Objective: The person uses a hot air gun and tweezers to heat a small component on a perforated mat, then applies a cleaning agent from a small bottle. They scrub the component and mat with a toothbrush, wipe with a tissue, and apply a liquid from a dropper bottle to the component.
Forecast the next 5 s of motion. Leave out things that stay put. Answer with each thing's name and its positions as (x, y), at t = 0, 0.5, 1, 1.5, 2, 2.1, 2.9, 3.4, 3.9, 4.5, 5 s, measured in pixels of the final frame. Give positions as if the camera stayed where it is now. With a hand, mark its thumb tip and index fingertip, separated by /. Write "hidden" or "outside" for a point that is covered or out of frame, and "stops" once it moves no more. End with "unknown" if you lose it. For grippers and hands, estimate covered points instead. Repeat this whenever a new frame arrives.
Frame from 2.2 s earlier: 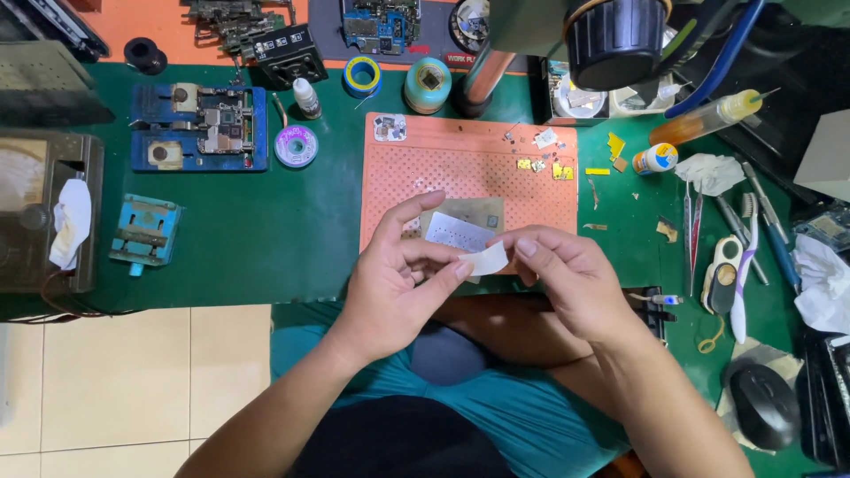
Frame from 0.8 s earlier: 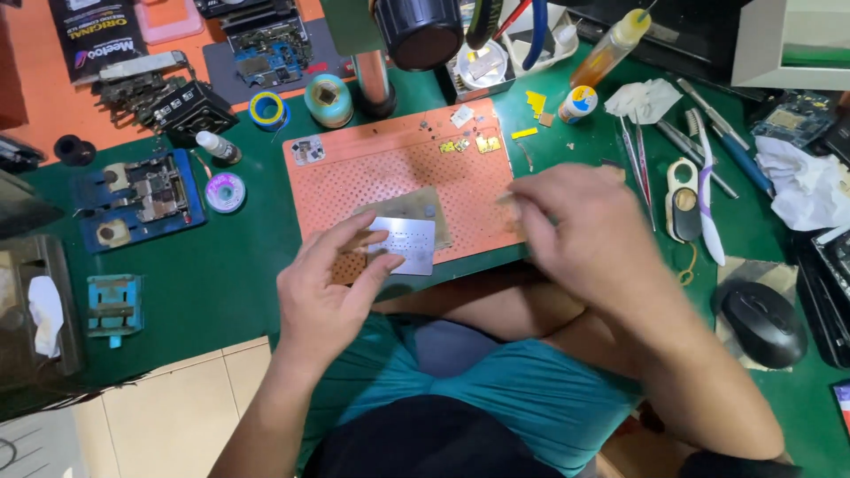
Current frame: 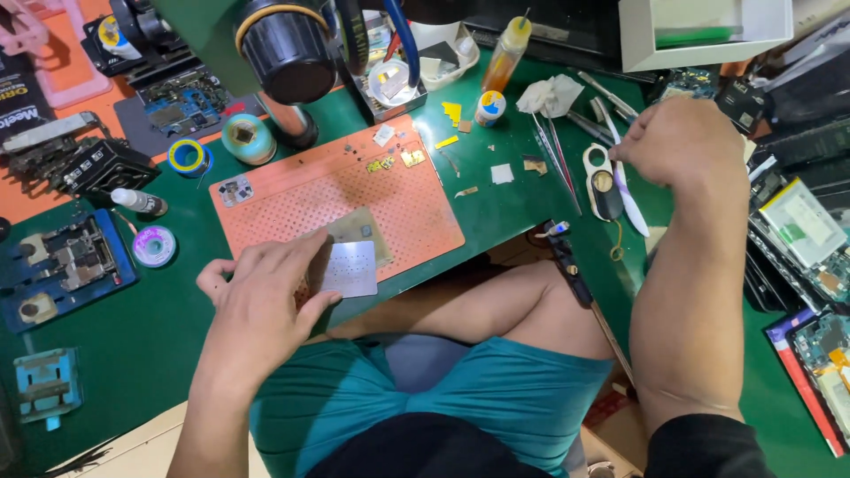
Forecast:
perforated metal stencil: (347, 268) (331, 264) (324, 266) (298, 266) (296, 275) stops
purple and white toothbrush: (620, 170) (626, 168) (571, 125) (515, 146) (458, 168) (447, 172) (361, 288) (371, 308) (370, 318) (364, 284) (380, 296)
left hand: (336, 298)/(325, 240) (322, 296)/(308, 255) (331, 308)/(297, 269) (313, 305)/(270, 274) (318, 311)/(266, 264) (319, 309)/(258, 260) (325, 307)/(246, 261) (326, 302)/(241, 256) stops
right hand: (609, 154)/(627, 162) (629, 185)/(645, 202) (576, 124)/(584, 111) unknown

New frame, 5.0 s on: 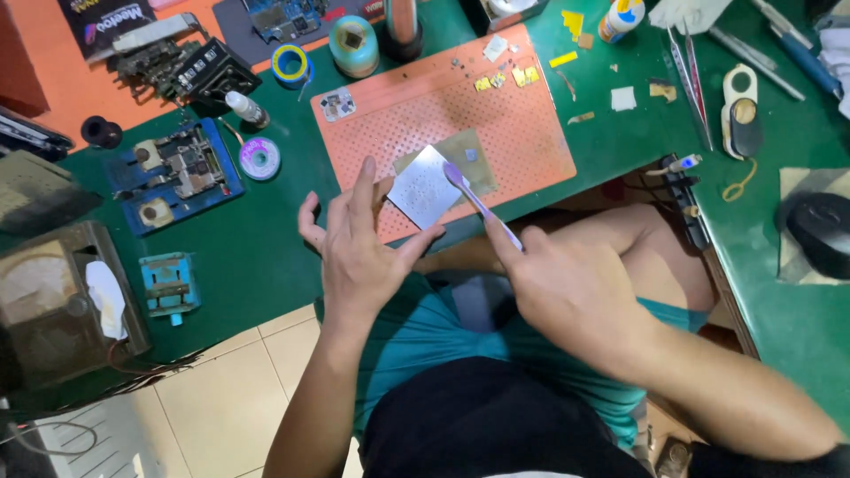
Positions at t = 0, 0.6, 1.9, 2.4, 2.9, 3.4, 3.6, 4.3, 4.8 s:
perforated metal stencil: (424, 187) (428, 184) (398, 179) (417, 195) (416, 195) (324, 223) (272, 238) (269, 223) (269, 223)
purple and white toothbrush: (494, 220) (480, 206) (544, 180) (469, 224) (466, 242) (487, 208) (507, 204) (550, 193) (550, 186)
stained grey-green square pad: (450, 167) (450, 167) (450, 167) (450, 167) (450, 167) (450, 167) (450, 167) (452, 182) (487, 179)
left hand: (445, 223)/(371, 161) (444, 227)/(370, 164) (387, 214)/(330, 168) (401, 224)/(425, 216) (395, 228)/(420, 219) (305, 270)/(346, 272) (259, 276)/(290, 273) (405, 201)/(414, 177) (464, 176)/(464, 105)
right hand: (530, 262)/(490, 210) (505, 263)/(474, 212) (548, 241)/(533, 194) (498, 270)/(468, 231) (501, 274)/(467, 230) (509, 257)/(485, 216) (526, 252)/(501, 208) (567, 249)/(550, 203) (568, 223)/(556, 187)

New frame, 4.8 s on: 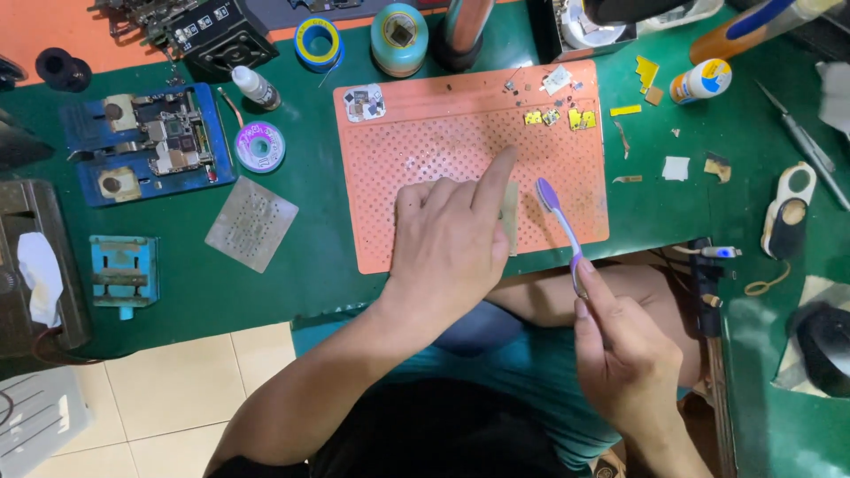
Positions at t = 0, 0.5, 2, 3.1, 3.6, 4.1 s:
purple and white toothbrush: (578, 256) (594, 200) (784, 148) (652, 219) (551, 257) (575, 246)
stained grey-green square pad: (505, 219) (468, 221) (478, 217) (488, 218) (485, 211) (485, 211)
left hand: (488, 224)/(509, 149) (431, 225)/(444, 209) (479, 205)/(446, 208) (513, 218)/(517, 200) (517, 246)/(516, 225) (518, 248)/(481, 234)
right hand: (586, 300)/(585, 261) (616, 230)/(608, 178) (752, 172)/(793, 187) (636, 230)/(642, 224) (556, 261)/(558, 247) (604, 256)/(609, 216)

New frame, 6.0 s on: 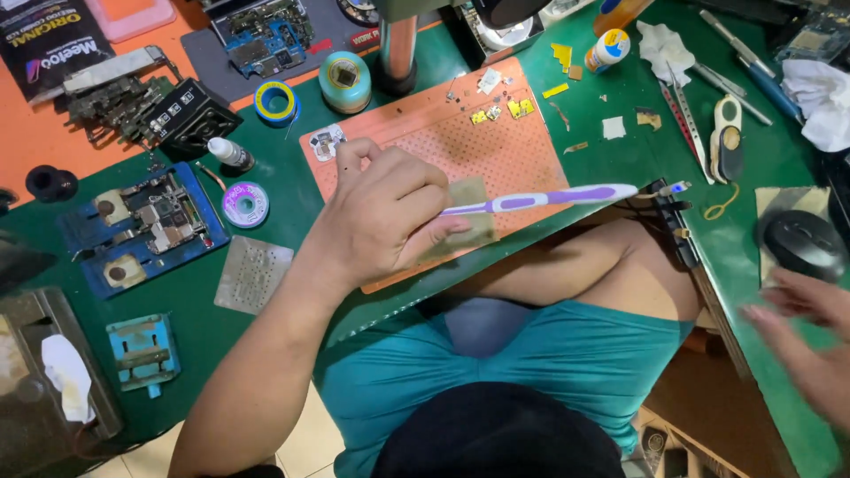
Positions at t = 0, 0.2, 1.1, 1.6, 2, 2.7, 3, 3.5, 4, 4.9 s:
purple and white toothbrush: (529, 200) (535, 213) (561, 218) (568, 254) (554, 316) (718, 129) (666, 56) hidden hidden (491, 251)
red and silver tweezers: (685, 125) (685, 125) (659, 187) (530, 240) (507, 276) (424, 208) (319, 271) (386, 266) (391, 256) (404, 272)
left hand: (463, 216)/(431, 211) (461, 224)/(428, 217) (476, 232)/(448, 224) (489, 250)/(489, 213) (492, 251)/(503, 256) (401, 229)/(408, 210) (382, 256)/(384, 240) (422, 258)/(413, 240) (423, 248)/(414, 233) (430, 253)/(425, 243)

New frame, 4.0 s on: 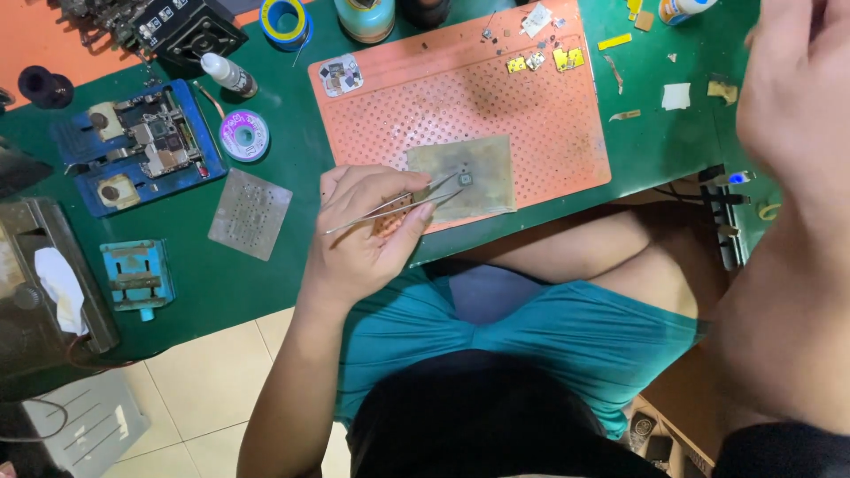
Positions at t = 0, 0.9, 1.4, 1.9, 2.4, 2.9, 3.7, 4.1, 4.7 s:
purple and white toothbrush: hidden (509, 217) (515, 228) (509, 236) (513, 228) (516, 224) (507, 240) (504, 232) (539, 233)
red and silver tweezers: (394, 208) (401, 224) (401, 223) (398, 233) (406, 239) (405, 237) (400, 237) (393, 236) (409, 234)
left hand: (431, 204)/(422, 186) (438, 210)/(434, 199) (438, 209)/(434, 200) (436, 214)/(431, 203) (434, 215)/(427, 203) (440, 218)/(435, 209) (435, 215)/(430, 206) stops
right hand: (828, 14)/(813, 49) (542, 281)/(521, 219) (540, 284)/(523, 225) (527, 291)/(514, 224) (525, 286)/(513, 217) (536, 280)/(527, 212) (524, 295)/(514, 223) (534, 292)/(515, 223) (556, 291)/(539, 224)

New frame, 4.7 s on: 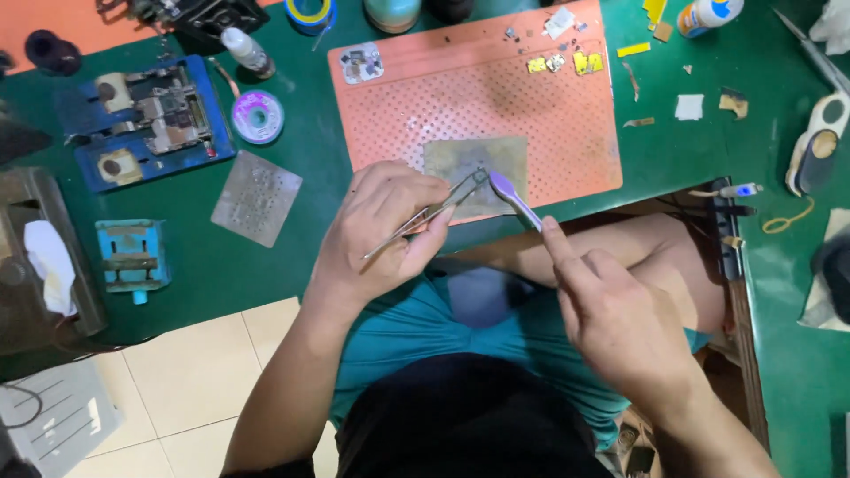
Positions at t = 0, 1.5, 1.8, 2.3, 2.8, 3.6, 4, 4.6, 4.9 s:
purple and white toothbrush: (543, 230) (537, 222) (528, 227) (551, 212) (551, 214) (539, 209) (506, 211) (812, 130) (805, 90)
red and silver tweezers: (422, 219) (415, 231) (415, 226) (424, 227) (423, 229) (417, 218) (405, 215) (413, 231) (385, 288)
tiny dark square chip: (479, 177) (470, 154) (467, 153) (470, 153) (470, 153) (471, 159) (470, 166) (469, 175) (469, 175)
left hand: (442, 208)/(438, 196) (450, 202)/(438, 194) (445, 200)/(435, 193) (460, 204)/(442, 187) (453, 203)/(442, 184) (440, 197)/(438, 178) (437, 195)/(433, 182) (444, 213)/(426, 180) (440, 241)/(436, 221)
right hand: (557, 289)/(544, 221) (554, 273)/(545, 216) (545, 278)/(536, 220) (563, 262)/(558, 204) (564, 263)/(557, 204) (555, 260)/(544, 204) (534, 267)/(516, 209) (796, 172)/(824, 138) (797, 122)/(836, 94)

